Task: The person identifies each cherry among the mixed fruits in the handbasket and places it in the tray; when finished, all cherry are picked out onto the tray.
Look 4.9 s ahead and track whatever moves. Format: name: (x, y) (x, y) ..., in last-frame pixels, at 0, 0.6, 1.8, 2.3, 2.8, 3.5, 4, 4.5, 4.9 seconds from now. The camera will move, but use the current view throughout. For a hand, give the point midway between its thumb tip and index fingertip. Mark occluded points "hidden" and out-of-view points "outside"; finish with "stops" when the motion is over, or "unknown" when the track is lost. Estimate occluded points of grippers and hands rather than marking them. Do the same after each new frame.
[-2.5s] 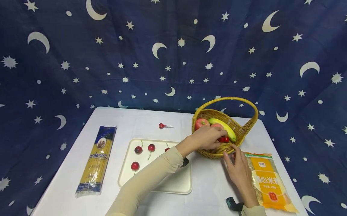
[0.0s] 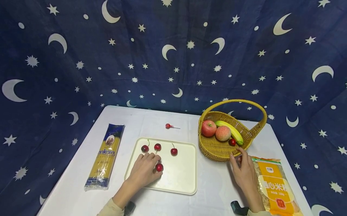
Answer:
left hand: (161, 167) (168, 163) (225, 141) (238, 143) (241, 142) (238, 145) (236, 147) (234, 147) (234, 144)

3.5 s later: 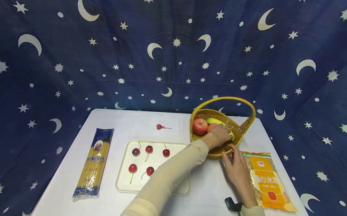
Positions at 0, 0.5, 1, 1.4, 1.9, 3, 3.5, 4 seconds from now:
red cherry: hidden hidden hidden hidden (220, 136) (163, 146) (162, 161) (164, 170)
left hand: (229, 142) (228, 144) (225, 144) (225, 141) (224, 137) (167, 146) (166, 161) (168, 171)

